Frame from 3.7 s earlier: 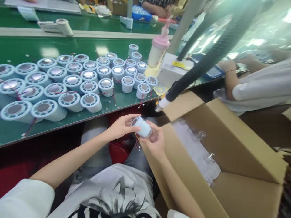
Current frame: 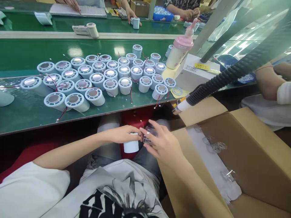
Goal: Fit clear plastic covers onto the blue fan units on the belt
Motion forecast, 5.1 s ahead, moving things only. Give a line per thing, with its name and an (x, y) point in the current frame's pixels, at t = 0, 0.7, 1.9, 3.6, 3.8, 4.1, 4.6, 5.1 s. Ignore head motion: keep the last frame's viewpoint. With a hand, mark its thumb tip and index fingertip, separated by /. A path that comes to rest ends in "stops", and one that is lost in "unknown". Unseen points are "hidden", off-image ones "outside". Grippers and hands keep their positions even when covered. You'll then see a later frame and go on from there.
blue fan unit: (131, 144) (142, 140) (145, 143) (125, 135) outside outside (6, 110) (6, 110)
clear plastic cover: (149, 136) (146, 142) (148, 144) (160, 144) (177, 138) (168, 132) (170, 135) (155, 135)
blue fan unit: (125, 85) (125, 85) (125, 85) (125, 85) (125, 85) (125, 85) (125, 85) (130, 99)
left hand: (142, 137)/(142, 142) (142, 153)/(151, 133) (140, 158)/(152, 131) (118, 143)/(120, 123) outside unknown
right hand: (148, 141)/(142, 130) (153, 135)/(156, 144) (153, 147)/(153, 138) (166, 136)/(163, 143) (186, 138)/(177, 138) (177, 134)/(169, 136) (181, 135)/(170, 140) (156, 143)/(151, 128)

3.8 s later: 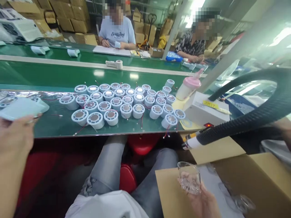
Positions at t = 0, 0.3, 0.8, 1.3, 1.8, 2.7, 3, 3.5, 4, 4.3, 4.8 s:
blue fan unit: (20, 109) (28, 111) (42, 116) stops
clear plastic cover: (189, 177) (179, 168) (181, 172) (165, 169) (161, 167) (157, 170) (156, 174) (157, 179) (157, 180) stops
blue fan unit: (138, 111) (138, 111) (138, 111) (144, 124) (141, 168) (154, 169) (153, 173) (155, 179) stops
right hand: (200, 180)/(190, 177) (190, 172)/(180, 172) (195, 176)/(182, 178) (166, 179)/(161, 159) (158, 173)/(152, 157) (163, 176)/(161, 174) (159, 189)/(160, 173) (164, 188)/(163, 171) (167, 176)/(163, 173) (167, 169)/(162, 174) (164, 166)/(153, 182)

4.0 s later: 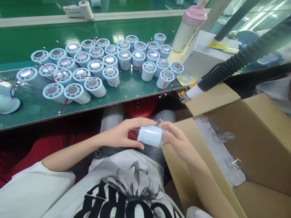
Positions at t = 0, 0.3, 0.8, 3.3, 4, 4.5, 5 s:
blue fan unit: (150, 136) (150, 136) (151, 136) (127, 20) stops
blue fan unit: (111, 76) (111, 76) (111, 76) (129, 96) (142, 125) (142, 125) (144, 123)
clear plastic cover: hidden hidden hidden (202, 129) (157, 130) (156, 127) (150, 126)
left hand: (144, 149)/(157, 123) (144, 149)/(157, 124) (144, 150)/(158, 125) (130, 101)/(128, 87) (148, 127)/(151, 124) (149, 129)/(151, 123) (150, 125)/(151, 119)
right hand: (161, 130)/(158, 129) (161, 125)/(157, 131) (159, 124)/(150, 139) (208, 130)/(195, 118) (150, 136)/(150, 134) (151, 131)/(149, 131) (148, 132)/(151, 131)

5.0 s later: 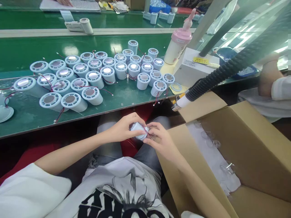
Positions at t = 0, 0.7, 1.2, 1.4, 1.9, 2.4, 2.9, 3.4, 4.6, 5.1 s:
blue fan unit: (140, 131) (143, 130) (145, 137) (145, 138) (145, 140) (145, 141) (146, 140) (145, 137) hidden (120, 39)
clear plastic cover: (145, 133) (147, 131) (149, 137) (149, 139) (148, 140) (148, 141) (149, 140) (148, 138) hidden hidden
left hand: (145, 133)/(146, 127) (144, 139)/(147, 120) (140, 151)/(152, 125) (139, 153)/(151, 126) (138, 154)/(151, 128) (137, 155)/(152, 129) (139, 154)/(152, 131) (141, 146)/(148, 124) unknown
right hand: (144, 139)/(146, 139) (150, 143)/(150, 126) (152, 148)/(153, 128) (154, 147)/(155, 130) (156, 137)/(154, 133) (157, 129)/(151, 138) (155, 128)/(147, 146) (153, 148)/(150, 139) unknown

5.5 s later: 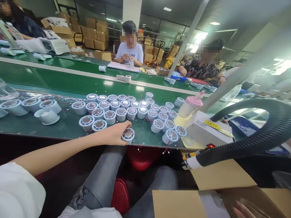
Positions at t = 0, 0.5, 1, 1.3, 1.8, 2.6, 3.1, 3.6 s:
blue fan unit: (128, 136) (135, 184) (138, 180) (144, 178) (148, 185) (149, 191) (149, 193) (149, 194)
clear plastic cover: hidden (152, 181) (151, 184) (148, 190) (151, 188) (152, 194) (152, 196) (152, 197)
left hand: (128, 143)/(132, 128) (130, 196)/(153, 153) (137, 189)/(149, 169) (143, 182)/(148, 169) (142, 201)/(156, 176) (137, 209)/(157, 177) (136, 210)/(157, 179) (136, 209)/(158, 180)

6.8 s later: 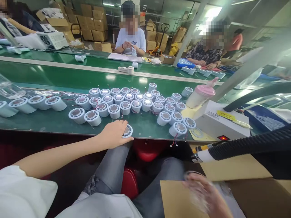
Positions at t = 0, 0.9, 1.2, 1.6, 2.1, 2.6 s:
blue fan unit: (127, 131) (157, 173) (159, 174) (158, 178) (159, 182) (159, 180)
clear plastic cover: (198, 191) (160, 176) (160, 174) (160, 179) (161, 183) (161, 183)
left hand: (132, 139)/(127, 129) (153, 190)/(162, 165) (155, 188)/(163, 164) (153, 194)/(164, 166) (149, 199)/(167, 169) (149, 197)/(167, 168)
right hand: (200, 195)/(186, 177) (168, 177)/(168, 188) (167, 184)/(168, 180) (165, 196)/(166, 177) (169, 193)/(167, 176) (172, 180)/(167, 176)

